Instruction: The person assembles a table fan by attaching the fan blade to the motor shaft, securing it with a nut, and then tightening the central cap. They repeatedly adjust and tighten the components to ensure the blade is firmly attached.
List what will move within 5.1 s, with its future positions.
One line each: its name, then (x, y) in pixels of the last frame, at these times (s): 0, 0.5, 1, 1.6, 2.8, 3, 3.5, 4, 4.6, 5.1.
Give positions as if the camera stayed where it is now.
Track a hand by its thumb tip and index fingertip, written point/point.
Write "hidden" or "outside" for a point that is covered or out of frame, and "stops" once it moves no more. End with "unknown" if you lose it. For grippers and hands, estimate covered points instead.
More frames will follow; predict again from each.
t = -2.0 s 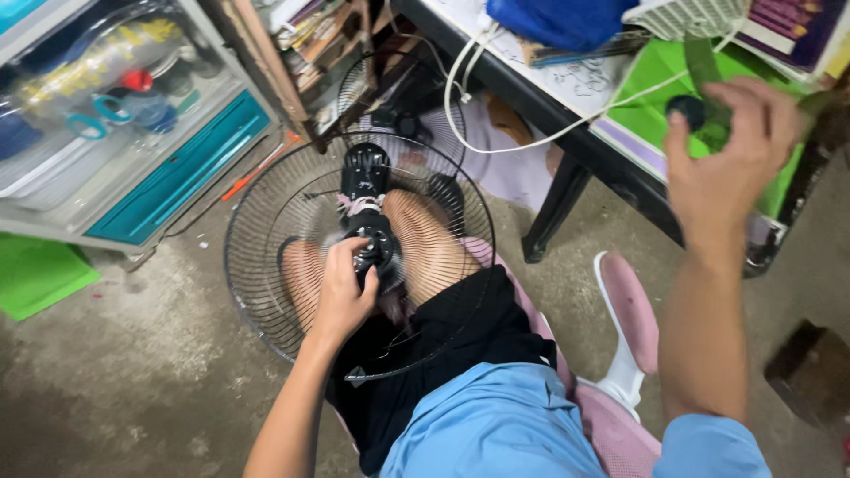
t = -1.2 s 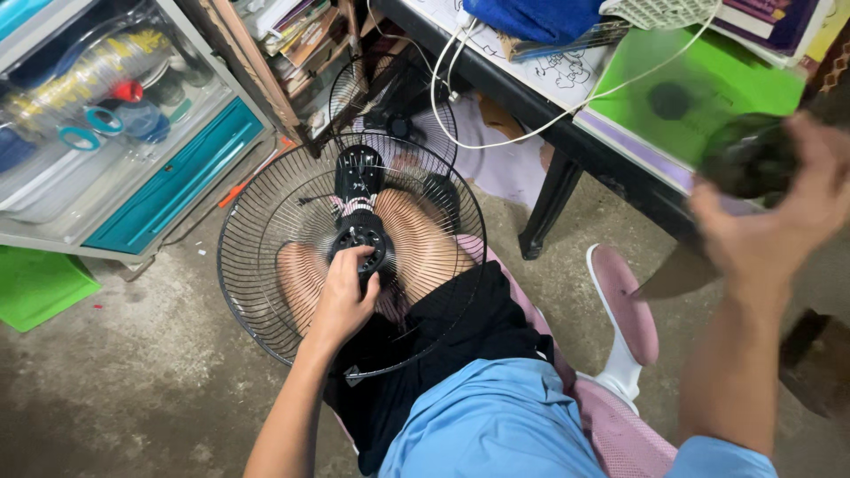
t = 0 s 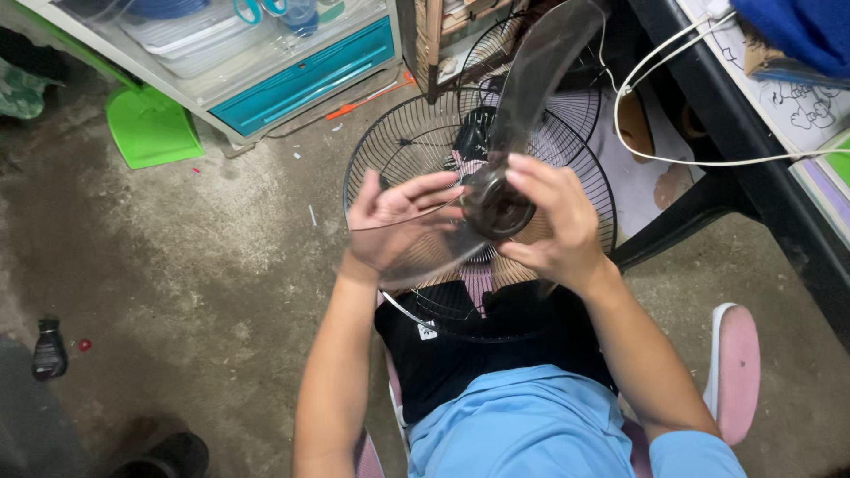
translucent gray three-blade fan propeller: (499, 203) (543, 175) (570, 161) (564, 168) (556, 180) (557, 179) (560, 180) (558, 180) (510, 198) (500, 201)
left hand: (369, 166)/(453, 175) (432, 221)/(496, 198) (437, 195)/(471, 183) (484, 222)/(488, 200) (483, 215)/(480, 205) (482, 216)/(482, 204) (483, 215)/(482, 201) stops
right hand: (492, 240)/(520, 177) (586, 164)/(527, 152) (606, 182)/(570, 155) (597, 183)/(574, 170) (588, 195)/(561, 174) (588, 196)/(561, 180) (598, 192)/(561, 163) (592, 196)/(562, 176) (505, 228)/(519, 172) (496, 232)/(512, 179)

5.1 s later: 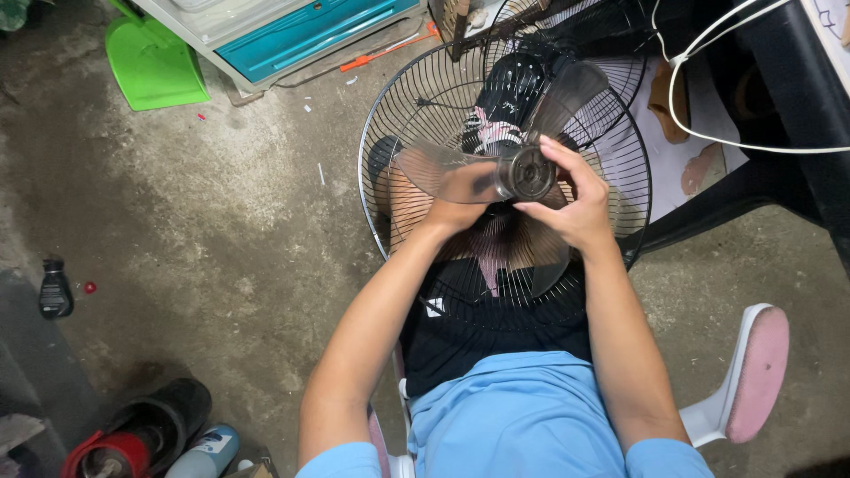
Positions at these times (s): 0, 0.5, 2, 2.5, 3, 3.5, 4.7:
translucent gray three-blade fan propeller: (527, 173) (519, 165) (510, 171) stops
left hand: (505, 189)/(509, 167) (504, 193)/(508, 166) (496, 198)/(497, 175) (493, 207)/(501, 182) (495, 206)/(501, 181) (490, 207)/(500, 179) (501, 170)/(506, 177)
right hand: (518, 206)/(543, 148) (567, 191)/(548, 146) (533, 189)/(528, 157) (527, 194)/(530, 161) (530, 190)/(527, 159) (526, 191)/(527, 160) (533, 164)/(513, 172)

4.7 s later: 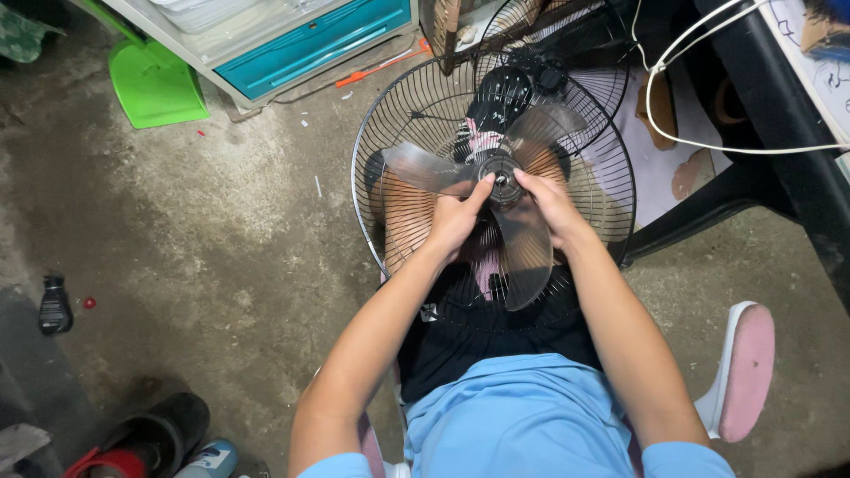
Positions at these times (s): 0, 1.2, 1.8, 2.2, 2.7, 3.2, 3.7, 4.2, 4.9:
left hand: (490, 179)/(496, 186) (491, 187)/(497, 189) (487, 167)/(487, 182) (488, 180)/(490, 193) (526, 261)/(489, 241) (499, 220)/(480, 165) (503, 210)/(487, 154) (484, 211)/(470, 160) (492, 206)/(470, 160)
right hand: (521, 172)/(502, 181) (546, 150)/(493, 179) (543, 150)/(492, 180) (545, 152)/(492, 180) (544, 151)/(490, 181) (546, 148)/(488, 178) (556, 141)/(489, 182) (551, 145)/(489, 178) (514, 201)/(495, 193)

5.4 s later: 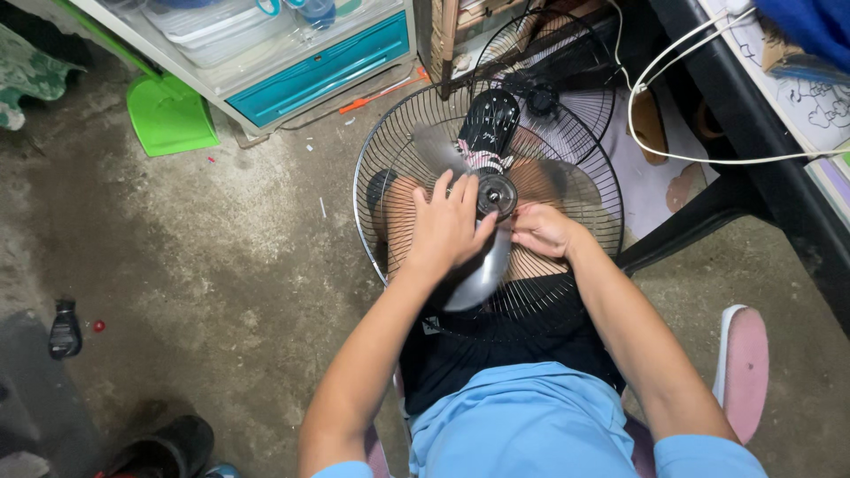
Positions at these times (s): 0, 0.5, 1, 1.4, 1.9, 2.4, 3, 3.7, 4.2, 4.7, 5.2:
left hand: (492, 216)/(469, 174) (505, 241)/(481, 192) (469, 227)/(473, 192) (474, 227)/(476, 193) (470, 228)/(475, 191) (465, 221)/(468, 191) (456, 204)/(470, 172) (459, 220)/(465, 209) (460, 221)/(464, 217) (465, 228)/(468, 216) (478, 225)/(474, 216)
right hand: (507, 225)/(492, 216) (505, 229)/(485, 206) (504, 230)/(485, 202) (518, 203)/(493, 197) (546, 164)/(489, 191) (546, 169)/(489, 199) (544, 175)/(488, 203) (541, 172)/(501, 211) (604, 219)/(613, 216) (477, 261)/(484, 227) (480, 251)/(488, 230)

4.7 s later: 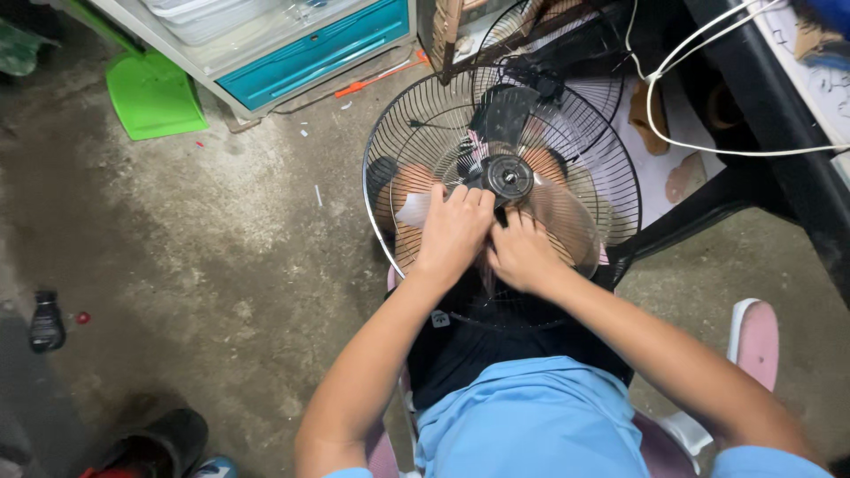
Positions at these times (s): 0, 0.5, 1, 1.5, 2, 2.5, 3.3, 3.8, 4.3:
translucent gray three-blade fan propeller: (507, 178) (511, 176) (514, 177) (512, 180) (511, 178) (513, 177) (515, 181) (517, 184) (526, 186)
left hand: (480, 216)/(483, 203) (493, 213)/(489, 204) (504, 237)/(504, 214) (491, 225)/(490, 207) (544, 268)/(521, 228) (515, 232)/(486, 206) (545, 269)/(519, 238) (555, 265)/(552, 235) (559, 242)/(557, 223)
right hand: (487, 250)/(495, 215) (490, 239)/(498, 218) (492, 245)/(491, 213) (486, 241)/(490, 209) (481, 231)/(492, 203) (496, 243)/(498, 216) (496, 229)/(488, 214) (491, 226)/(501, 193) (495, 249)/(494, 211)

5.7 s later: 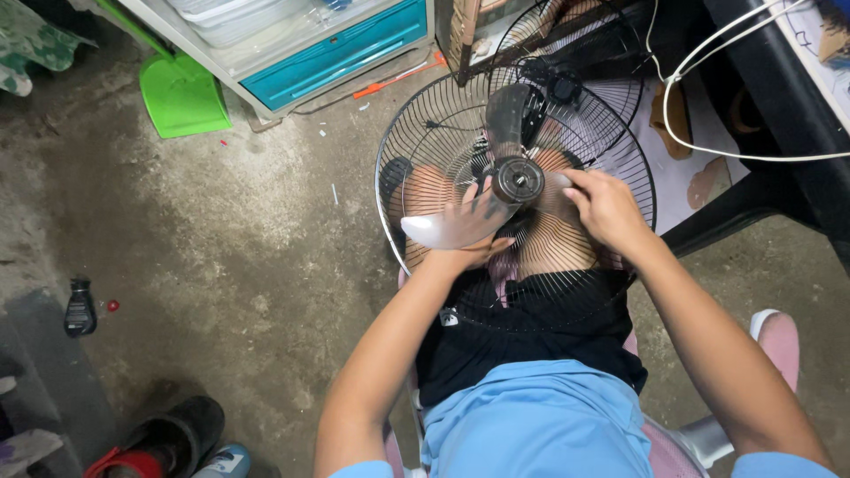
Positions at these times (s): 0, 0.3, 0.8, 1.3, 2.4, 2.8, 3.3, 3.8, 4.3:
translucent gray three-blade fan propeller: (518, 181) (516, 181) (515, 184) (520, 180) (517, 183) (518, 182) (520, 192) (513, 184) (539, 156)
left hand: (512, 242)/(510, 199) (513, 240)/(501, 197) (516, 240)/(502, 199) (516, 239)/(512, 196) (509, 238)/(500, 204) (510, 238)/(502, 203) (485, 229)/(490, 214) (456, 215)/(470, 199) (460, 202)/(462, 188)
right hand: (566, 191)/(562, 172) (561, 206)/(560, 186) (553, 218)/(560, 197) (565, 192)/(556, 169) (536, 142)/(534, 118) (521, 142)/(516, 123) (563, 173)/(569, 159) (521, 228)/(516, 159) (529, 185)/(540, 130)

